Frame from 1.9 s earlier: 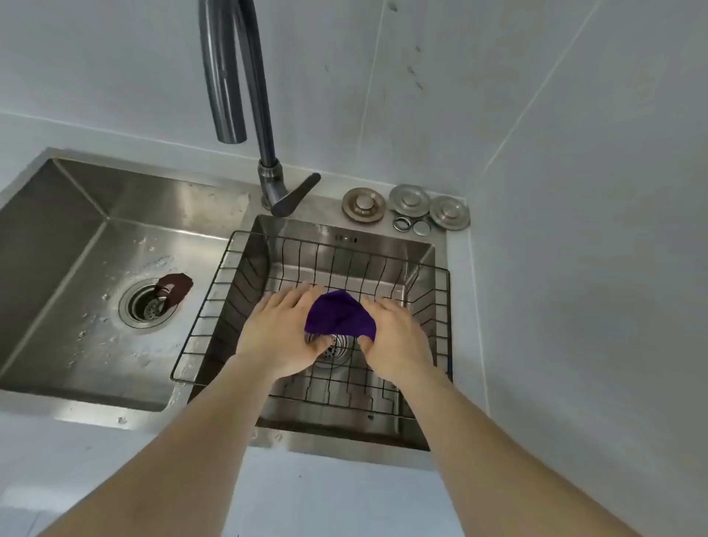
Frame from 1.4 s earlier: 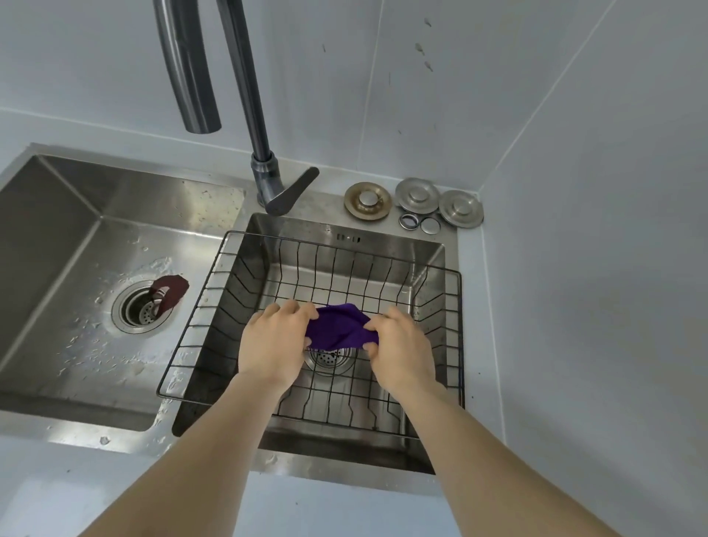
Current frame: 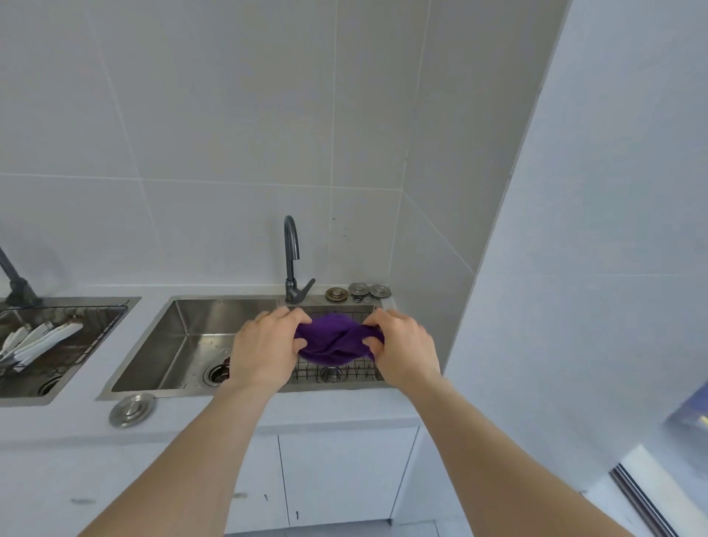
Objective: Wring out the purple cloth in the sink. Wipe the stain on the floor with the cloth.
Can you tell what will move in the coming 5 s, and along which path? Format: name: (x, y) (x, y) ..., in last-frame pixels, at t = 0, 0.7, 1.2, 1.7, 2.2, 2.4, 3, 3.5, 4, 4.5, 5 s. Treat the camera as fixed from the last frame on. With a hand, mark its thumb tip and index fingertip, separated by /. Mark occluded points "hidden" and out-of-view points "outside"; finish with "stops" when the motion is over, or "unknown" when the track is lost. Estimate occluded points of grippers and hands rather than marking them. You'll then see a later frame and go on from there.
purple cloth: (335, 339) (390, 516) outside outside outside outside outside outside outside outside outside
left hand: (305, 332)/(311, 311) (347, 502)/(355, 475) outside outside outside outside outside outside stops
right hand: (369, 335)/(365, 323) (428, 502)/(429, 490) outside outside outside outside outside outside outside outside outside

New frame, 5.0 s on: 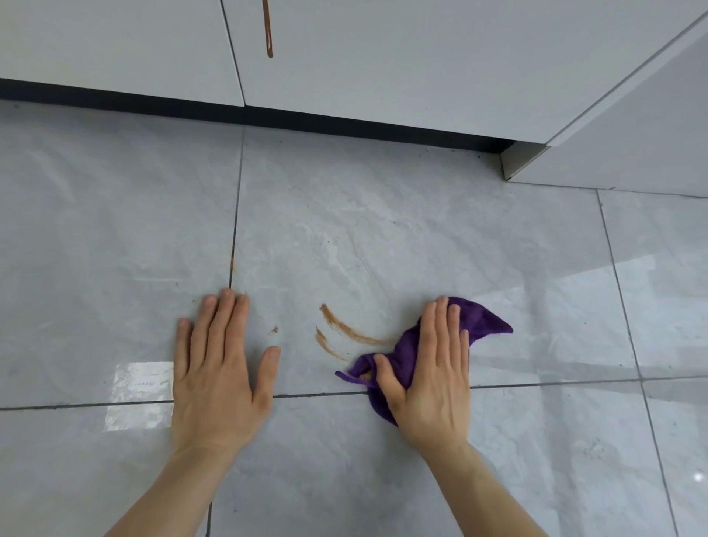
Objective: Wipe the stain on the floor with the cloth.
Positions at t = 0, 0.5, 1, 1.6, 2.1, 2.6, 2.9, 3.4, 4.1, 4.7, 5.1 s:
purple cloth: (420, 349) (365, 314) (333, 316) (396, 311) (340, 353) (431, 310) (368, 334) (335, 381) (281, 323) (331, 314) (428, 313)
right hand: (380, 353)/(436, 306) (341, 312)/(357, 275) (283, 338)/(317, 287) (364, 307)/(402, 271) (304, 380)/(312, 335) (398, 309)/(438, 274) (330, 349)/(352, 307) (298, 407)/(311, 354) (260, 361)/(252, 316) (312, 344)/(315, 299) (409, 323)/(417, 286)

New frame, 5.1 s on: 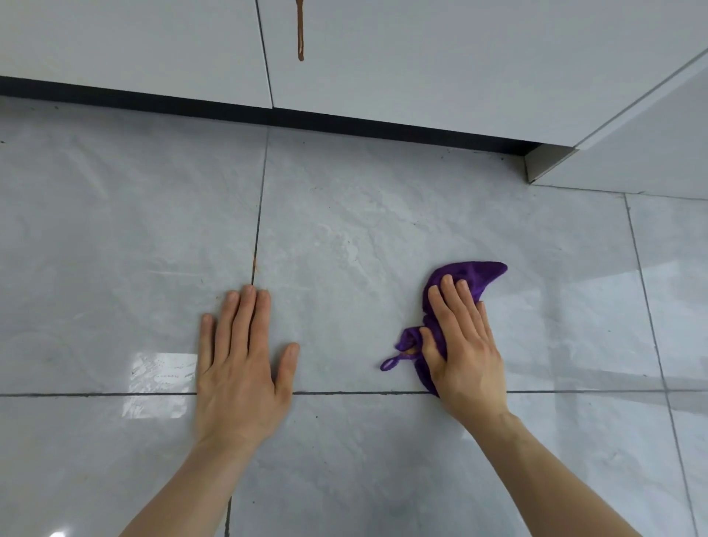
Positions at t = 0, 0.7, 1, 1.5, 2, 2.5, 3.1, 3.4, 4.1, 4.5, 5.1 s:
purple cloth: (448, 316) (407, 425) (411, 465) (442, 460) (434, 451) outside outside (537, 458) (444, 439) (453, 355) (442, 494)
left hand: (288, 345)/(256, 296) (295, 353)/(264, 300) (377, 454)/(379, 391) (422, 510)/(446, 460) (385, 473)/(414, 455) outside outside (432, 489)/(451, 427) (373, 436)/(357, 375) stops
right hand: (428, 326)/(437, 289) (376, 450)/(390, 402) (392, 527)/(393, 459) (461, 508)/(462, 451) (483, 479)/(462, 440) outside/(639, 509) outside (525, 461)/(547, 434) (400, 471)/(411, 418) (415, 379)/(429, 336) outside/(411, 489)

